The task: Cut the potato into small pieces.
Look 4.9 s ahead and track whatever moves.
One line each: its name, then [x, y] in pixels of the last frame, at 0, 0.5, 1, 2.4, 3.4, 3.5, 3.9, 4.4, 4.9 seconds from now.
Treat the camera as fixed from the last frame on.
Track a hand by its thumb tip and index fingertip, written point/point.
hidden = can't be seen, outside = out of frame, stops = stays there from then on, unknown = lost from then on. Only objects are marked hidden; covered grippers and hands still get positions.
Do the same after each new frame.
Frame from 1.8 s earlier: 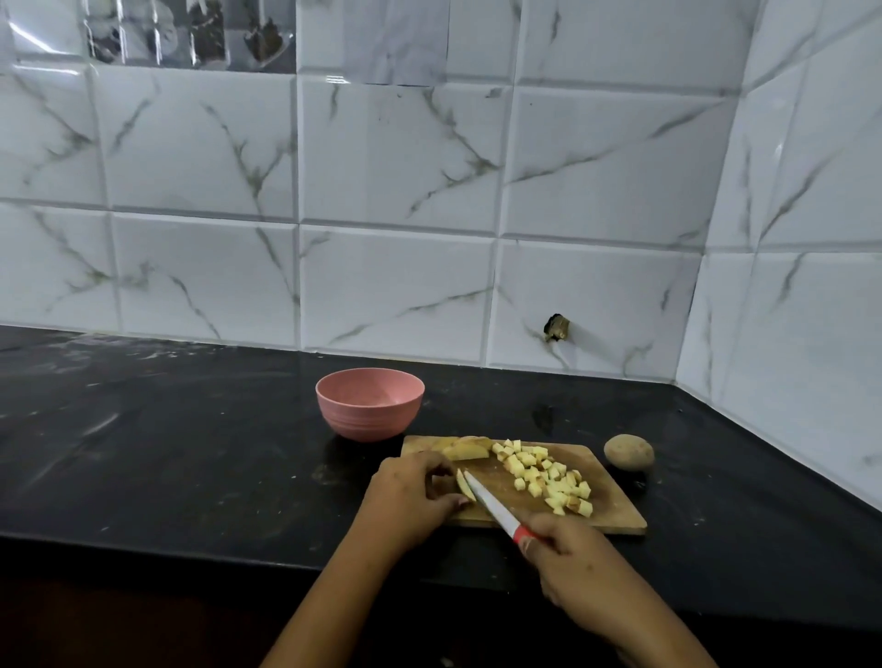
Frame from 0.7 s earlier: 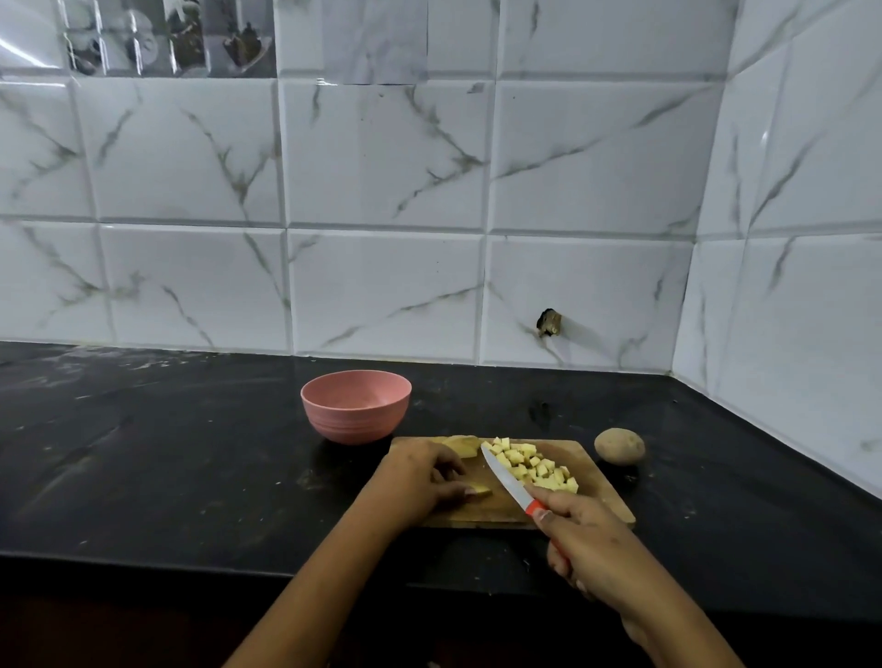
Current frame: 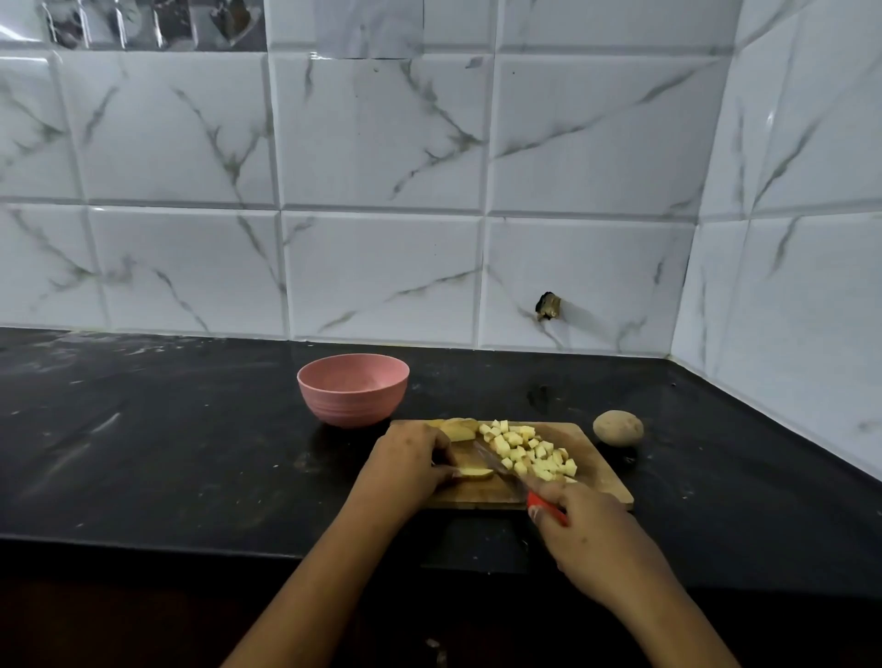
red-handled knife: [518, 486] [498, 482] [500, 476] [456, 470] [498, 489] [503, 488] [509, 482] [506, 478] [494, 482]
short potato strip: [473, 472] [474, 471] [472, 470] [453, 469] hidden hidden hidden hidden hidden
thick potato wedge: [458, 434] [458, 434] [458, 434] [458, 434] [455, 434] [456, 434] [458, 433] [455, 459] [454, 473]
left hand: [461, 464]/[458, 456] [470, 458]/[470, 448] [467, 456]/[464, 447] [447, 456]/[453, 453] [445, 421]/[453, 415] [442, 425]/[447, 414] [450, 424]/[446, 410] [436, 460]/[445, 450] [429, 441]/[420, 436]
right hand: [525, 491]/[510, 455] [516, 518]/[502, 451] [535, 511]/[507, 443] [486, 517]/[468, 456] [515, 505]/[498, 453] [520, 505]/[502, 455] [525, 490]/[511, 448] [517, 487]/[506, 445] [502, 497]/[490, 450]

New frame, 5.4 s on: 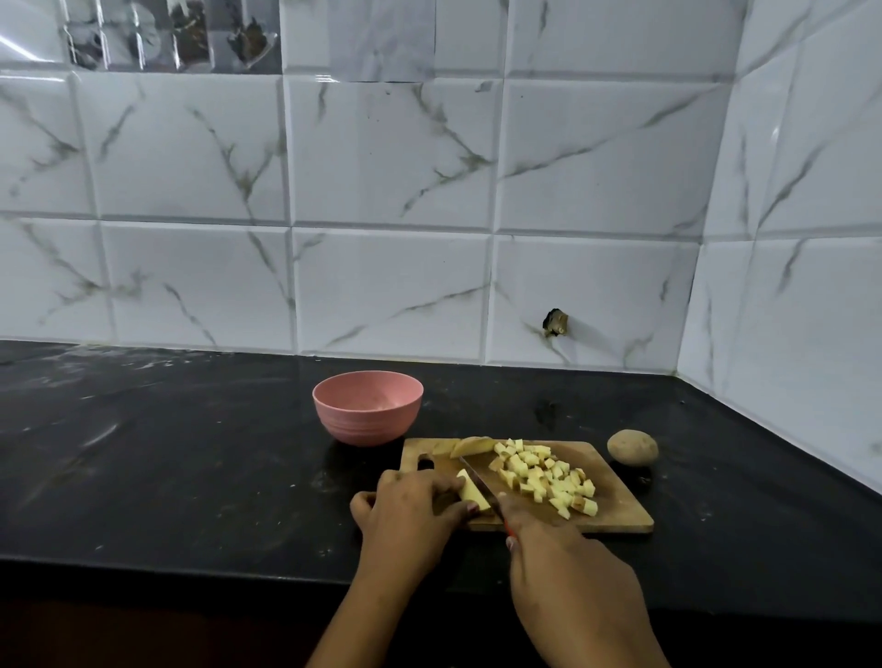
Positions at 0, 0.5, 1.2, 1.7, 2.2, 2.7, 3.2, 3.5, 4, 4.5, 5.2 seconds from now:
red-handled knife: [495, 505] [468, 490] [500, 515] [535, 495] [540, 494] [540, 495] [514, 499] [500, 487] [495, 497] [483, 500] [498, 494]
thick potato wedge: [471, 492] [468, 486] [493, 488] [493, 488] [493, 488] [498, 494] [485, 498] [485, 498] [480, 500] [471, 505] [471, 496]
thin potato strip: hidden hidden [450, 482] [461, 467] [468, 468] [465, 466] stops
left hand: [471, 489]/[463, 464] [463, 491]/[462, 481] [449, 482]/[447, 484] [440, 456]/[464, 442] [456, 456]/[467, 445] [484, 487]/[498, 471] [490, 492]/[475, 488] [489, 496]/[482, 490] [483, 498]/[483, 497] [466, 499]/[470, 489] [467, 489]/[472, 484]
right hand: [507, 549]/[492, 476] [493, 546]/[473, 471] [515, 530]/[493, 488] [546, 504]/[534, 462] [549, 504]/[538, 464] [547, 506]/[538, 470] [542, 549]/[519, 474] [532, 548]/[507, 473] [520, 533]/[492, 468] [512, 536]/[483, 466] [514, 524]/[497, 465]

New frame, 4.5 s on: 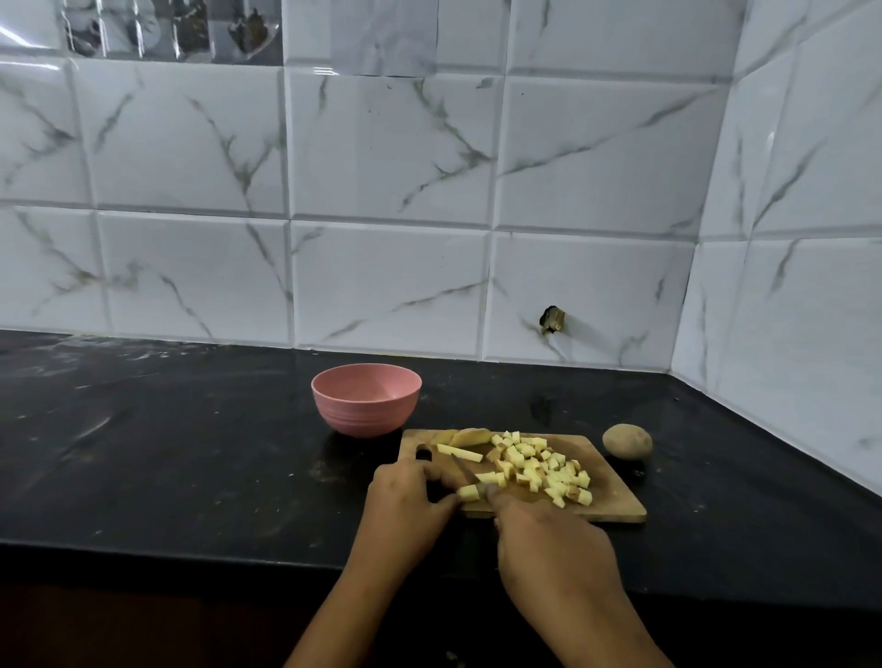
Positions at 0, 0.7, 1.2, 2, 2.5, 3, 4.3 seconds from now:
red-handled knife: [481, 489] [495, 483] [495, 505] [490, 483] [479, 479] [467, 487] [500, 482]
thin potato strip: [459, 453] [459, 453] [462, 453] [467, 475] [459, 477] [448, 476] hidden
left hand: [464, 488]/[467, 479] [464, 479]/[470, 474] [464, 440]/[472, 429] [454, 458]/[466, 454] [449, 468]/[459, 462] [442, 469]/[445, 462] [479, 429]/[480, 414]
right hand: [509, 524]/[481, 455] [511, 512]/[495, 455] [513, 534]/[505, 482] [509, 518]/[495, 452] [507, 512]/[483, 449] [496, 512]/[473, 449] [517, 529]/[502, 469]

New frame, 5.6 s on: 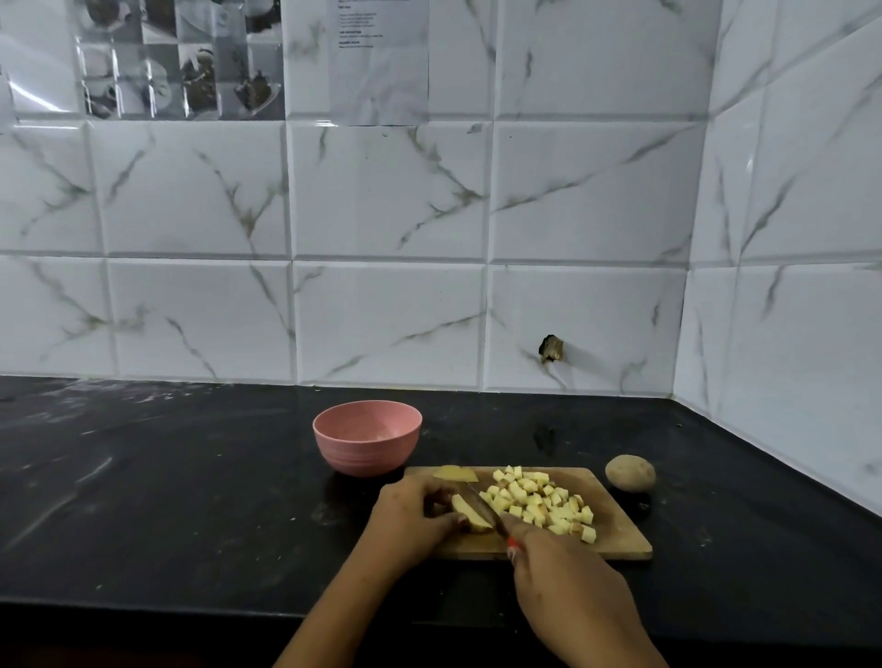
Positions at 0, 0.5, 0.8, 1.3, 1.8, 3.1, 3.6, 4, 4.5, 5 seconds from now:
red-handled knife: [493, 521] [478, 513] [464, 502] [481, 534] [512, 500] [503, 537] [493, 525] [480, 508] [473, 520] [455, 526]
curved potato slice: [470, 514] [468, 516] [461, 500] [467, 520] [486, 522] [475, 522] [469, 522] [460, 525] [453, 525] [452, 524]
pale potato strip: hidden hidden hidden [480, 520] [464, 506] [457, 491] stops
left hand: [464, 509]/[461, 481] [471, 517]/[467, 494] [459, 506]/[466, 486] [466, 512]/[463, 485] [478, 504]/[467, 487] [472, 511]/[469, 501] [463, 512]/[464, 498] [454, 525]/[453, 513] [453, 515]/[453, 503] [449, 512]/[453, 503]
right hand: [505, 535]/[491, 490] [494, 525]/[473, 479] [479, 532]/[468, 506] [514, 596]/[484, 514] [509, 511]/[514, 480] [527, 572]/[505, 511] [518, 570]/[494, 498] [514, 556]/[483, 484] [500, 549]/[471, 492] [482, 570]/[457, 504]

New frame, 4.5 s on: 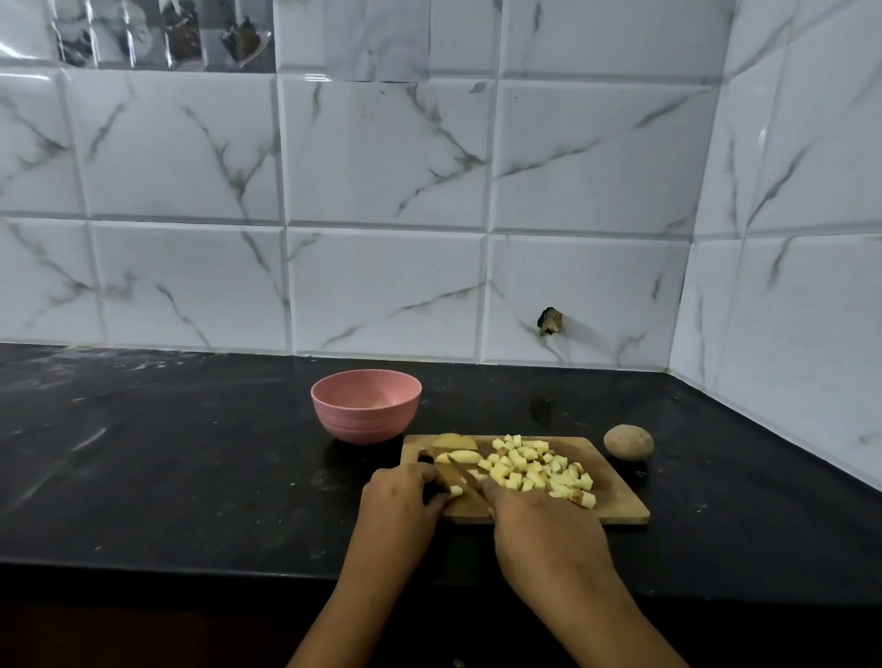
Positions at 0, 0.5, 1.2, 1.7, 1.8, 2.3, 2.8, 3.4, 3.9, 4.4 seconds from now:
red-handled knife: [475, 485] [457, 490] [502, 482] [506, 478] [504, 482] [474, 473] [465, 476] [456, 487] [477, 485] [470, 484]
pale potato strip: [462, 456] [462, 456] [464, 453] [462, 471] [463, 480] [466, 484] [460, 486] stops
left hand: [455, 481]/[455, 469] [451, 478]/[455, 469] [471, 440]/[468, 426] [454, 462]/[453, 454] [458, 472]/[454, 464] [470, 479]/[471, 469] [458, 476]/[461, 466] [453, 487]/[456, 479] [455, 483]/[449, 474] [457, 486]/[446, 476]
right hand: [502, 512]/[473, 458] [484, 532]/[459, 470] [525, 516]/[507, 458] [533, 507]/[511, 458] [525, 507]/[506, 455] [505, 516]/[483, 451] [499, 520]/[477, 452] [486, 529]/[462, 458] [500, 500]/[477, 449] [497, 509]/[471, 449]

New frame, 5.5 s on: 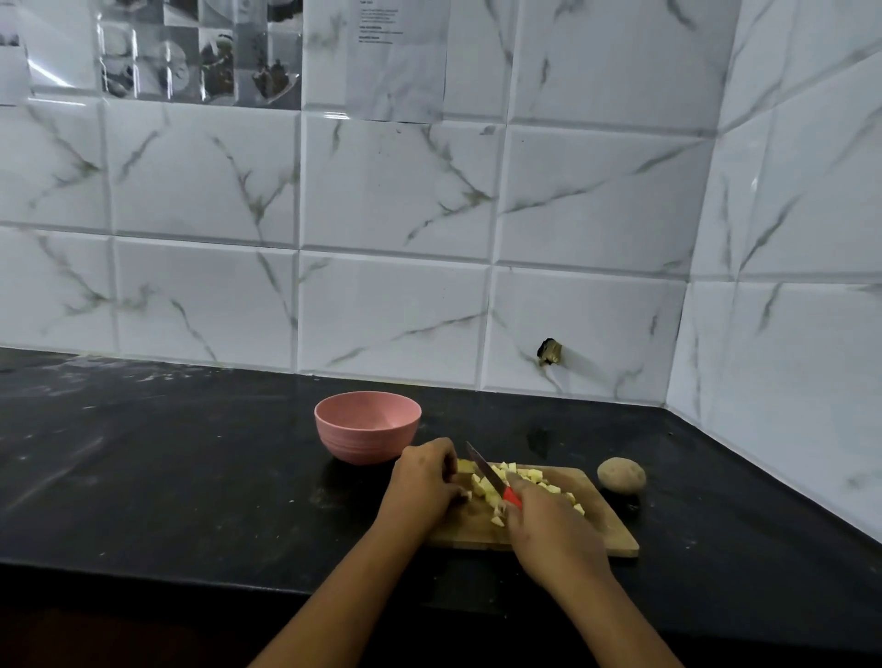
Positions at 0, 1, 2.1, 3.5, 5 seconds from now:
red-handled knife: [499, 483] [493, 496] [466, 482] [492, 527] [520, 529]
potato end slice with skin: [464, 467] [449, 470] [447, 481] [466, 491] [469, 511]
left hand: [466, 486]/[456, 470] [432, 465]/[456, 471] [459, 483]/[462, 470] [466, 488]/[458, 485] [458, 507]/[465, 501]
right hand: [501, 490]/[503, 451] [511, 521]/[490, 473] [479, 525]/[478, 457] [499, 531]/[479, 508] [526, 532]/[513, 487]

